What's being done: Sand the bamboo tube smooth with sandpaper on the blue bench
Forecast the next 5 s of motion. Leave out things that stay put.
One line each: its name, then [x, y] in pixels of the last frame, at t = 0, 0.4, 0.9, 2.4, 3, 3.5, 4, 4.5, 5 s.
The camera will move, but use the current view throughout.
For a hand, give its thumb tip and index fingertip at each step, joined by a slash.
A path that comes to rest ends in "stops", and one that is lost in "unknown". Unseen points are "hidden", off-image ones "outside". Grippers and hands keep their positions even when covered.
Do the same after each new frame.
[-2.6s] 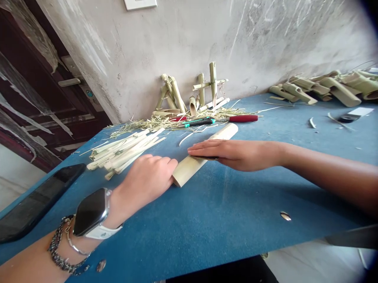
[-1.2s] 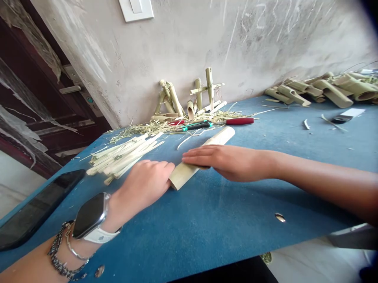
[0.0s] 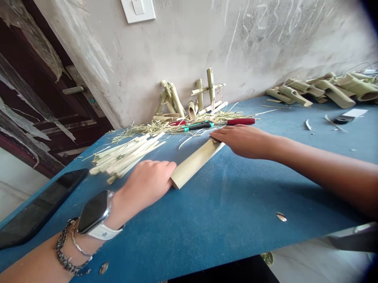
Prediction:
dark folded sandpaper: [216, 141] [205, 153] [201, 164] [196, 157] [199, 155] [208, 141] [211, 137] [214, 137] [211, 139]
left hand: [167, 173]/[166, 178] [169, 173]/[169, 175] [179, 180]/[173, 190] [170, 178]/[162, 191] [170, 175]/[171, 177] [169, 175]/[164, 183] [173, 177]/[164, 185] [173, 181]/[164, 191] [169, 175]/[165, 180]
right hand: [225, 142]/[206, 142] [220, 151]/[193, 152] [219, 158]/[186, 160] [210, 157]/[185, 154] [210, 153]/[193, 154] [220, 143]/[198, 138] [223, 136]/[202, 132] [225, 136]/[206, 133] [222, 136]/[204, 134]

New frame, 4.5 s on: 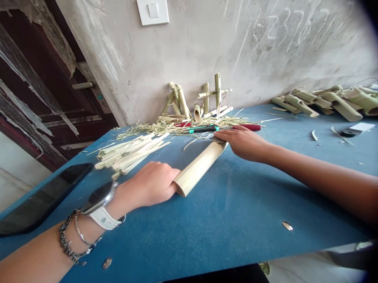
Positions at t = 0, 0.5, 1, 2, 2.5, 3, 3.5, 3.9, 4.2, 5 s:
dark folded sandpaper: [220, 141] [217, 143] [213, 143] [214, 142] [218, 139] [218, 138] [216, 140] [205, 159] [206, 154] [211, 145]
left hand: [178, 181]/[169, 190] [174, 175]/[170, 179] [179, 183]/[171, 192] [176, 184]/[167, 196] stops
right hand: [231, 140]/[212, 136] [228, 140]/[209, 136] [225, 143]/[203, 141] [227, 142]/[205, 137] [231, 140]/[210, 135] [229, 138]/[209, 135] [226, 141]/[206, 138] [220, 155]/[195, 157] [221, 153]/[195, 152] [225, 145]/[202, 142]

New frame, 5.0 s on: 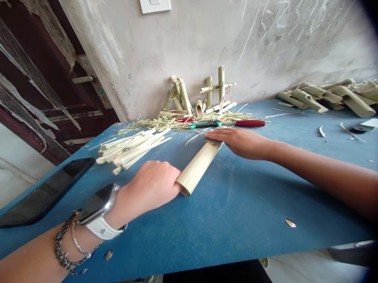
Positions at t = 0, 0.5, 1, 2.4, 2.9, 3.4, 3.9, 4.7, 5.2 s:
dark folded sandpaper: [213, 141] [212, 143] [204, 159] [201, 165] [202, 162] [209, 148] [215, 138] [197, 176] [196, 186]
left hand: [176, 180]/[169, 191] [177, 180]/[169, 192] [179, 177]/[170, 182] [183, 182]/[167, 190] stops
right hand: [228, 142]/[204, 138] [228, 142]/[204, 140] [220, 157]/[192, 155] [217, 160]/[188, 159] [218, 158]/[191, 158] [226, 147]/[200, 144] [231, 137]/[209, 134] [209, 169]/[186, 165] [208, 182]/[186, 175]

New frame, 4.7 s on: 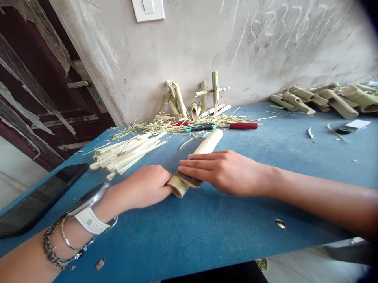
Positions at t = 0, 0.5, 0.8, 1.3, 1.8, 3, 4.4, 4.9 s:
dark folded sandpaper: [190, 180] [189, 190] [210, 141] [211, 139] [210, 138] [189, 175] [195, 162] [196, 160]
left hand: [174, 185]/[162, 194] [173, 185]/[162, 194] [175, 186]/[159, 194] [175, 185]/[158, 193] [165, 176]/[164, 182] [173, 184]/[162, 191] [174, 184]/[160, 193] [175, 187]/[162, 195]
right hand: [201, 172]/[179, 169] [200, 185]/[179, 179] [222, 141]/[206, 137] [224, 139]/[207, 135] [222, 140]/[204, 136] [208, 164]/[181, 164] [213, 158]/[186, 157] [213, 158]/[188, 157]

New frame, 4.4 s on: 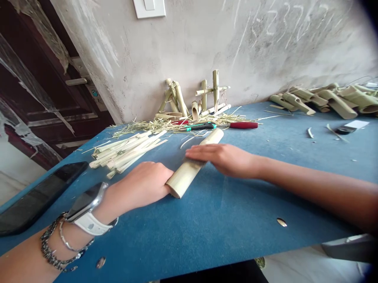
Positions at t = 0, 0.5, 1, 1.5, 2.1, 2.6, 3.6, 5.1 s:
dark folded sandpaper: [196, 160] [198, 159] [206, 149] [209, 146] [201, 156] [205, 150] [191, 183] [210, 140]
right hand: [215, 157]/[187, 156] [215, 156]/[189, 156] [218, 150]/[198, 149] [223, 145]/[204, 143] [215, 157]/[197, 151] [214, 151]/[201, 147] [201, 176]/[190, 171] [218, 138]/[210, 138]

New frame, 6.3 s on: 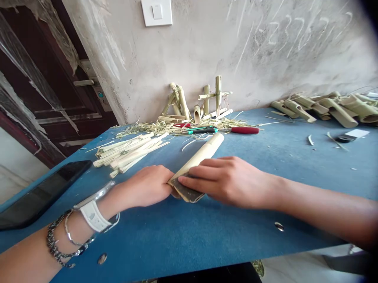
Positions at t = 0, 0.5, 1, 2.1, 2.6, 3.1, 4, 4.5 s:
dark folded sandpaper: [187, 190] [190, 177] [193, 179] [197, 163] [197, 169] [197, 163] [204, 151] [214, 142]
right hand: [201, 181]/[182, 174] [201, 171]/[185, 164] [203, 177]/[186, 169] [209, 162]/[194, 157] [208, 167]/[192, 161] [208, 163]/[194, 158] [214, 152]/[203, 149] [222, 143]/[211, 142]

